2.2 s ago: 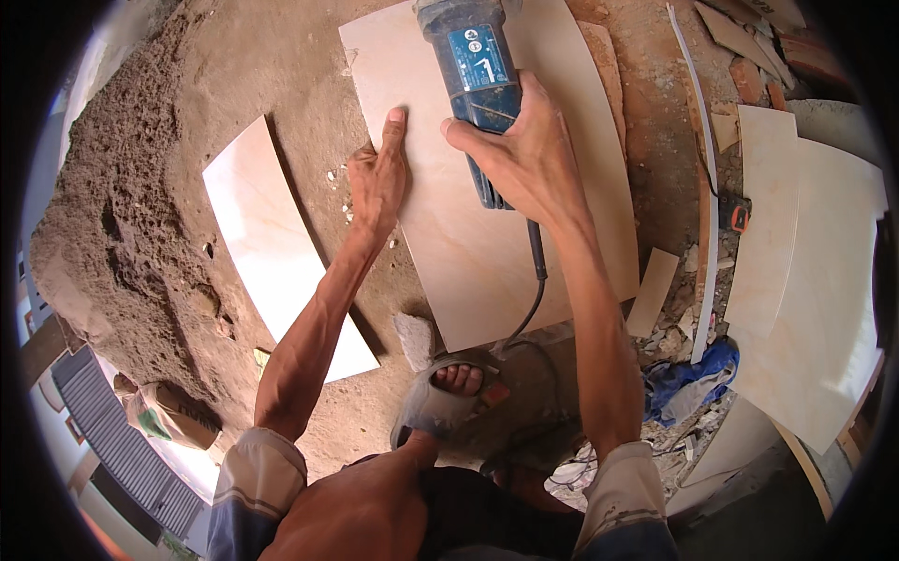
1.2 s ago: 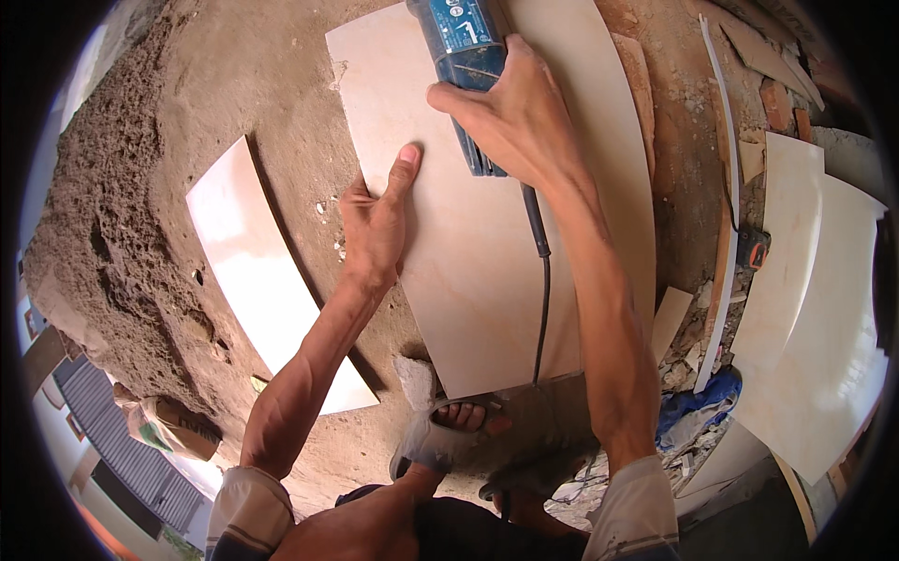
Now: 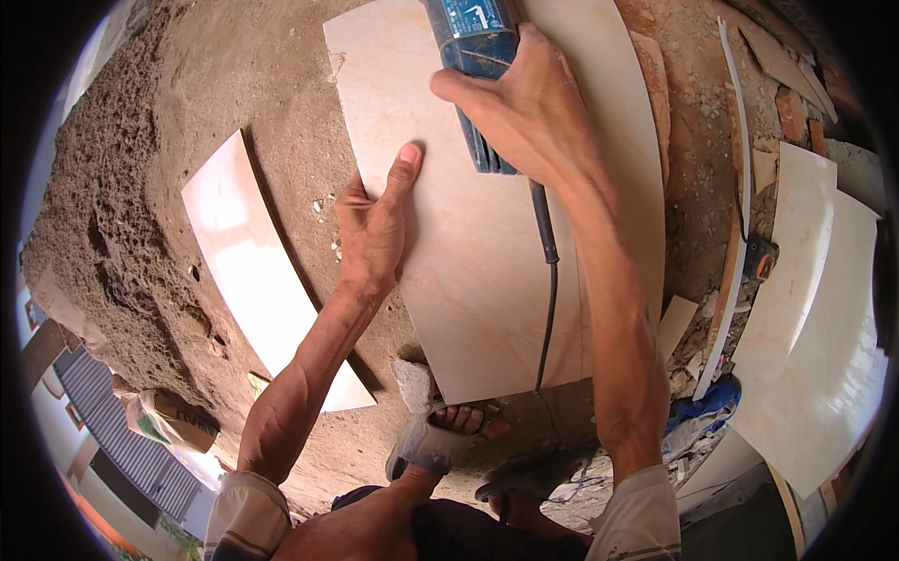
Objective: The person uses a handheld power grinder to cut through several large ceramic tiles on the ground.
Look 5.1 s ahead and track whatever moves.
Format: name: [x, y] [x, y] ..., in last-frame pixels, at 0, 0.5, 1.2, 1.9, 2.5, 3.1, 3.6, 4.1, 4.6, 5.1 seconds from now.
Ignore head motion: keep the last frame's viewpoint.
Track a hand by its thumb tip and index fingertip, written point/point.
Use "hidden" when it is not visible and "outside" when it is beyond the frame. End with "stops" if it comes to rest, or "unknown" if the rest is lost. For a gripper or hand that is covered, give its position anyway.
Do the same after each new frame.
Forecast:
blue corded angle grinder: [479, 43] [479, 41] [481, 41] [477, 31] [484, 41] [486, 40] [491, 55] [495, 65] [497, 78] [504, 95]
right hand: [436, 88]/[492, 65] [435, 85]/[497, 64] [444, 74]/[505, 69] [432, 51]/[499, 65] [448, 67]/[500, 75] [454, 73]/[498, 85] [449, 89]/[504, 91] [447, 105]/[489, 120] [458, 127]/[507, 138] [468, 149]/[518, 176]

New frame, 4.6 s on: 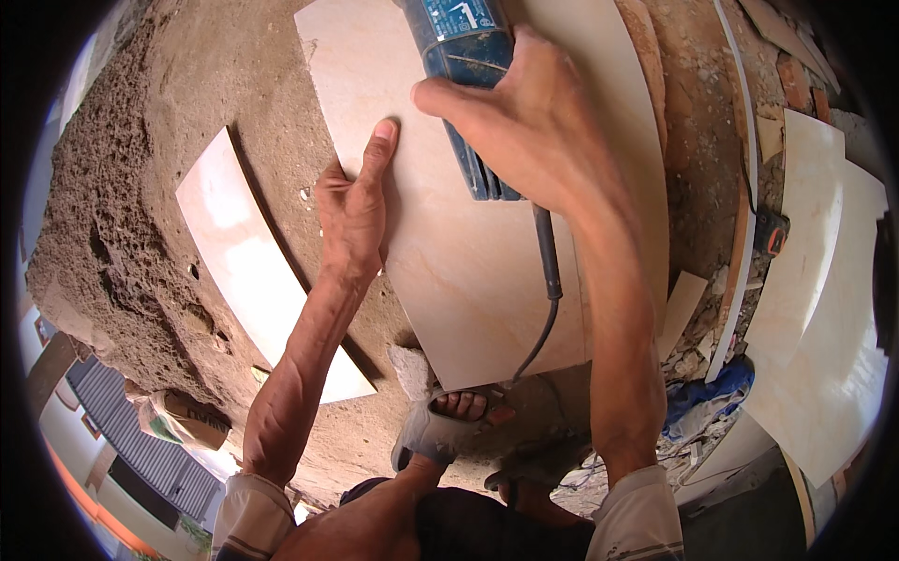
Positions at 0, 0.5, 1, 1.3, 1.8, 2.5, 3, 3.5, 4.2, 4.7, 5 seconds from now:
blue corded angle grinder: [466, 45] [474, 60] [483, 78] [486, 88] [493, 106] [492, 105] [500, 133] [509, 152] [515, 175] [520, 188] [521, 200]
right hand: [428, 98]/[484, 107] [439, 119]/[497, 145] [436, 137]/[498, 156] [441, 141]/[499, 152] [443, 168]/[492, 149] [447, 163]/[500, 168] [456, 193]/[499, 168] [464, 215]/[512, 182] [472, 239]/[517, 200] [480, 252]/[524, 211] [483, 263]/[523, 220]

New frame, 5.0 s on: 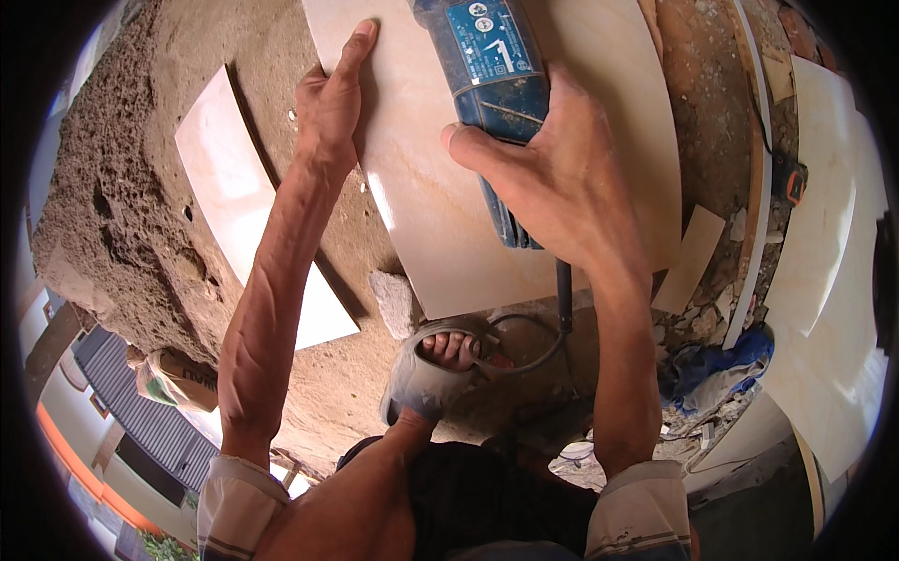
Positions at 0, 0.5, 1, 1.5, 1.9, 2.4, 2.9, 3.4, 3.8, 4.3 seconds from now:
blue corded angle grinder: [500, 80] [509, 99] [517, 122] [522, 145] [528, 163] [534, 189] [537, 213] [546, 235] [550, 253] [553, 275]
left hand: [375, 38]/[378, 55] [370, 38]/[374, 53] [369, 25]/[376, 37] [367, 22]/[376, 36] [366, 20]/[373, 37] [367, 20]/[370, 35] [342, 21]/[350, 38] [370, 17]/[372, 32] [364, 15]/[366, 31] [371, 15]/[364, 32]
right hand: [456, 137]/[508, 111] [475, 158]/[524, 129] [480, 183]/[527, 152] [484, 204]/[530, 168] [493, 227]/[536, 183] [496, 244]/[539, 201] [500, 266]/[541, 220] [505, 288]/[553, 235] [510, 303]/[553, 250] [517, 316]/[549, 269]

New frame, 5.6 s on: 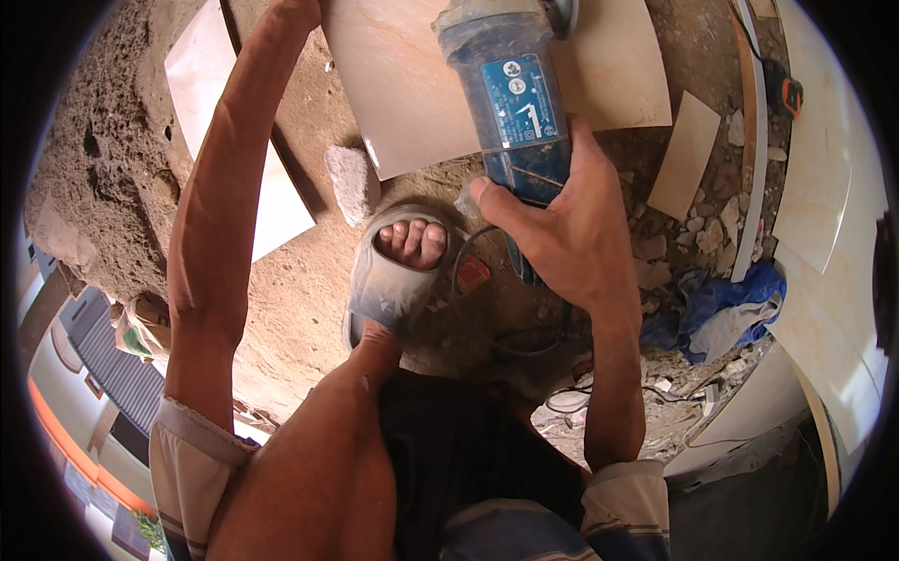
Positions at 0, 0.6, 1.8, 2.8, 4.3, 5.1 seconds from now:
blue corded angle grinder: [525, 139] [529, 157] [539, 193] [543, 225] [545, 261] [575, 278]
left hand: [440, 222]/[417, 206] [442, 225]/[418, 211] [449, 231]/[422, 217] [453, 238]/[424, 222] outside outside
right hand: [483, 179]/[521, 138] [489, 205]/[532, 158] [502, 239]/[541, 188] [507, 268]/[544, 213] [516, 307]/[548, 248] [537, 332]/[579, 267]

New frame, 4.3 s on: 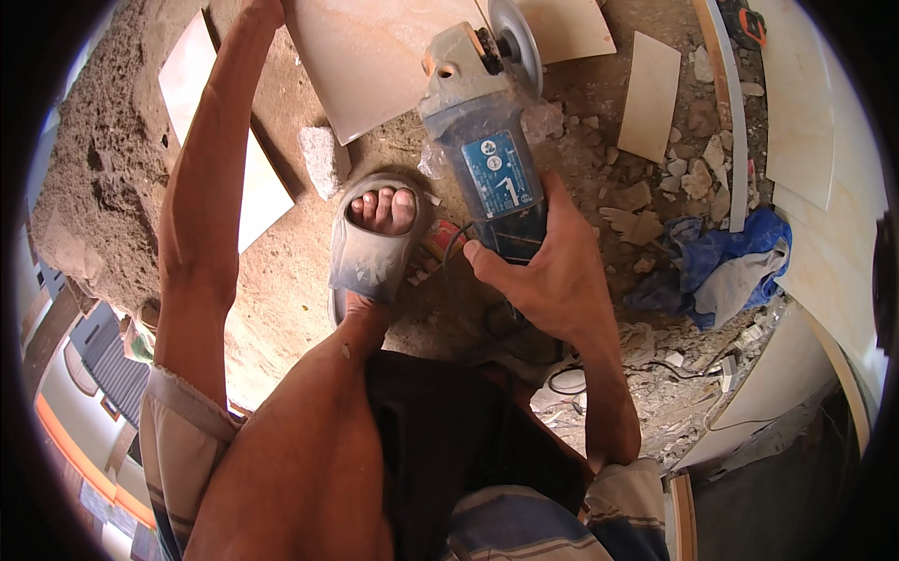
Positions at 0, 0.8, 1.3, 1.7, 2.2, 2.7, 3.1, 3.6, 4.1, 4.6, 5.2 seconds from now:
blue corded angle grinder: [503, 201] [531, 208] outside outside outside outside outside stops
left hand: outside outside outside outside/[320, 8] stops
right hand: [474, 248]/[508, 190] [494, 266]/[538, 201] outside outside outside outside outside outside outside outside outside

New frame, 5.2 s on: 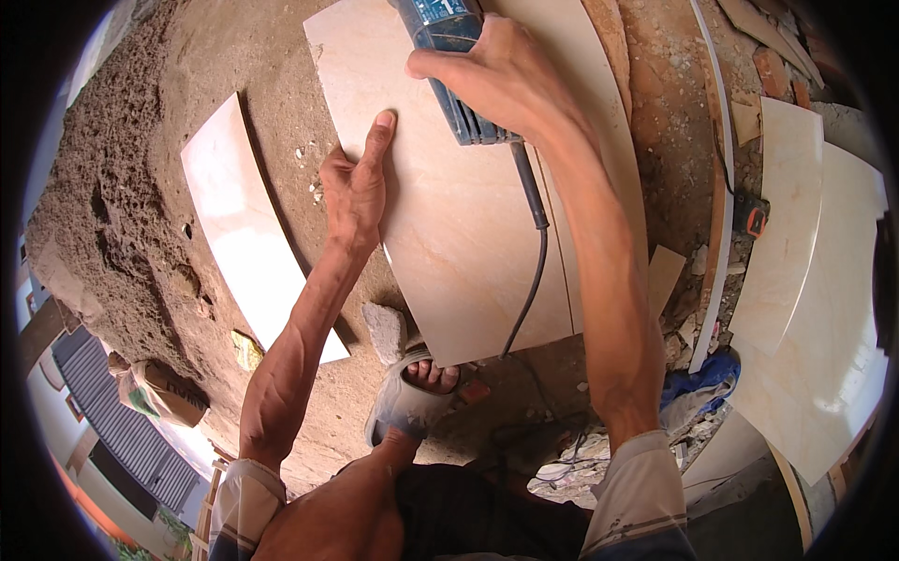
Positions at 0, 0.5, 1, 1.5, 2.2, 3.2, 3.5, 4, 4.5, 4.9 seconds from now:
blue corded angle grinder: [445, 25] [448, 32] [450, 37] [455, 44] [458, 53] [469, 82] [474, 86] [477, 93] [474, 94] [482, 112]
right hand: [422, 59]/[457, 81] [426, 65]/[462, 90] [431, 74]/[462, 96] [429, 81]/[465, 101] [426, 92]/[474, 109] [438, 132]/[481, 151] [441, 139]/[485, 159] [449, 146]/[490, 163] [449, 150]/[488, 165] [455, 167]/[491, 176]

